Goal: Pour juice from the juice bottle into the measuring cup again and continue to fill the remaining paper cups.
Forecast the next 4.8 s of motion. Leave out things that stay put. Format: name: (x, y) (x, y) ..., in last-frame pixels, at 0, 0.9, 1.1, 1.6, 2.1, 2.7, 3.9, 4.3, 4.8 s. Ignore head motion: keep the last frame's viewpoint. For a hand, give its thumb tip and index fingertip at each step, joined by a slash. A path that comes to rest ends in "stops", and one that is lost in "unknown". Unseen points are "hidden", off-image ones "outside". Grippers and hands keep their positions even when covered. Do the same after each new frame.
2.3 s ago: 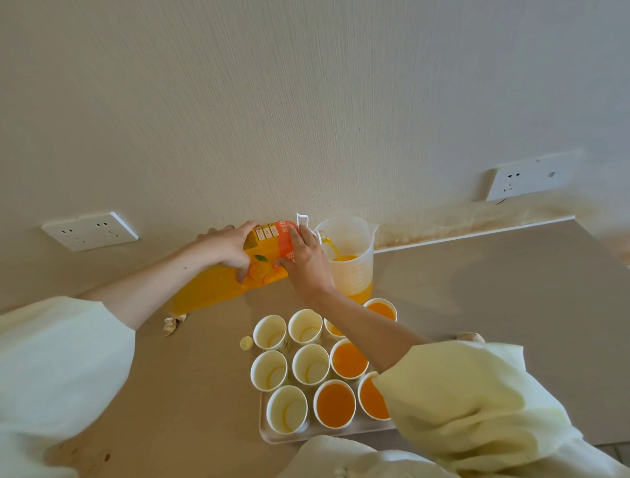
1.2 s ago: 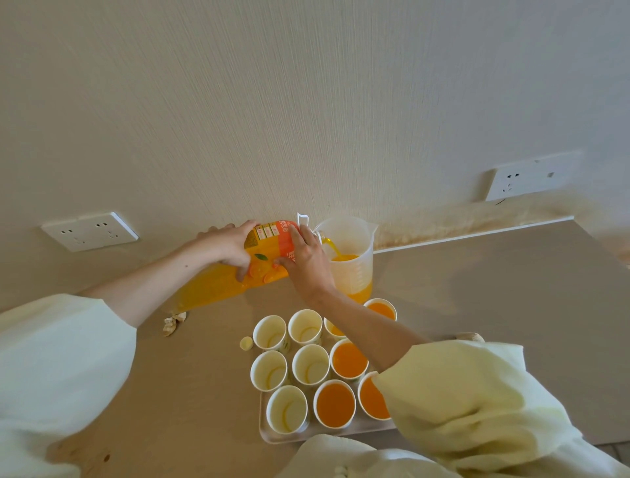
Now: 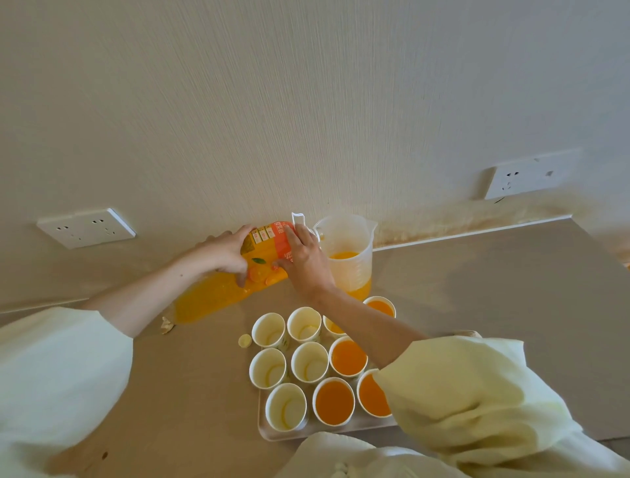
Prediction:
orange juice bottle: (241, 272) (233, 257) (236, 254) (227, 254) (217, 251) (222, 253) (227, 257) stops
white bottle cap: (244, 341) (244, 341) (244, 341) (244, 341) (244, 341) (229, 306) (210, 205) stops
left hand: (246, 289)/(251, 224) (247, 273)/(225, 243) (255, 275)/(237, 245) (253, 275)/(243, 255) (249, 335)/(242, 313) (230, 310)/(234, 306) (221, 203)/(215, 193) (219, 209)/(221, 196) (221, 199)/(214, 196)
right hand: (277, 259)/(288, 222) (264, 248)/(280, 220) (254, 256)/(274, 229) (237, 263)/(259, 236) (227, 264)/(253, 220) stops

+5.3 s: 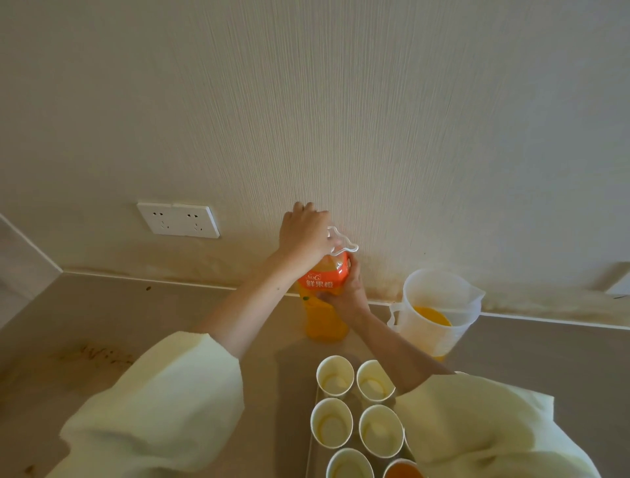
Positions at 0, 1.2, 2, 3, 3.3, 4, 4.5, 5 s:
orange juice bottle: (324, 293) (331, 282) stops
translucent plastic measuring cup: (435, 314) (435, 314) (438, 312) (416, 319) (389, 347) (371, 382) (363, 387) (367, 389)
left hand: (337, 231)/(330, 220) (392, 324)/(395, 300) (434, 315)/(410, 311) (391, 282)/(370, 307) (366, 305)/(346, 328) (365, 336)/(342, 360) (362, 341)/(330, 360) (384, 345)/(337, 356)
right hand: (308, 293)/(342, 249) (496, 317)/(523, 275) (423, 338)/(466, 301) (410, 337)/(442, 290) (386, 370)/(421, 326) (365, 403)/(395, 360) (360, 407)/(390, 370) (373, 408)/(384, 375)

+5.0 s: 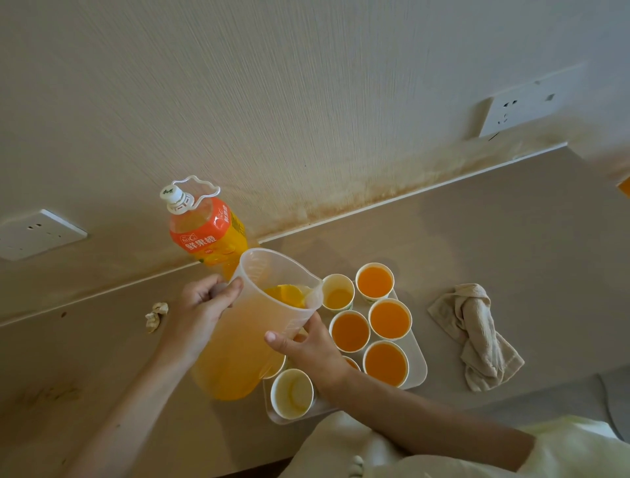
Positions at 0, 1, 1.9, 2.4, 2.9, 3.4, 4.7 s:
left hand: (242, 281)/(215, 308) (254, 274)/(229, 297) (256, 272)/(232, 299) (255, 275)/(229, 299) (255, 275)/(229, 299) (253, 274)/(235, 302) (255, 274)/(239, 300)

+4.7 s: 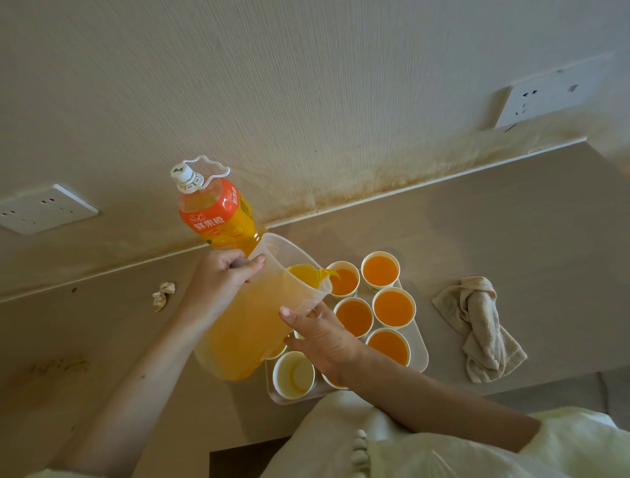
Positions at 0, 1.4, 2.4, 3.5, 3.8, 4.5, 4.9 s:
translucent plastic measuring cup: (261, 307) (260, 307) (271, 297) (238, 330) (238, 329) (236, 331) (235, 334)
left hand: (262, 255)/(245, 280) (264, 253)/(242, 279) (264, 253)/(240, 278) (221, 283)/(200, 314) stops
right hand: (273, 314)/(280, 289) (277, 311)/(281, 289) (274, 310)/(296, 284) (237, 332)/(254, 310) (241, 328)/(255, 310) (241, 327)/(255, 312) (247, 331)/(256, 314)

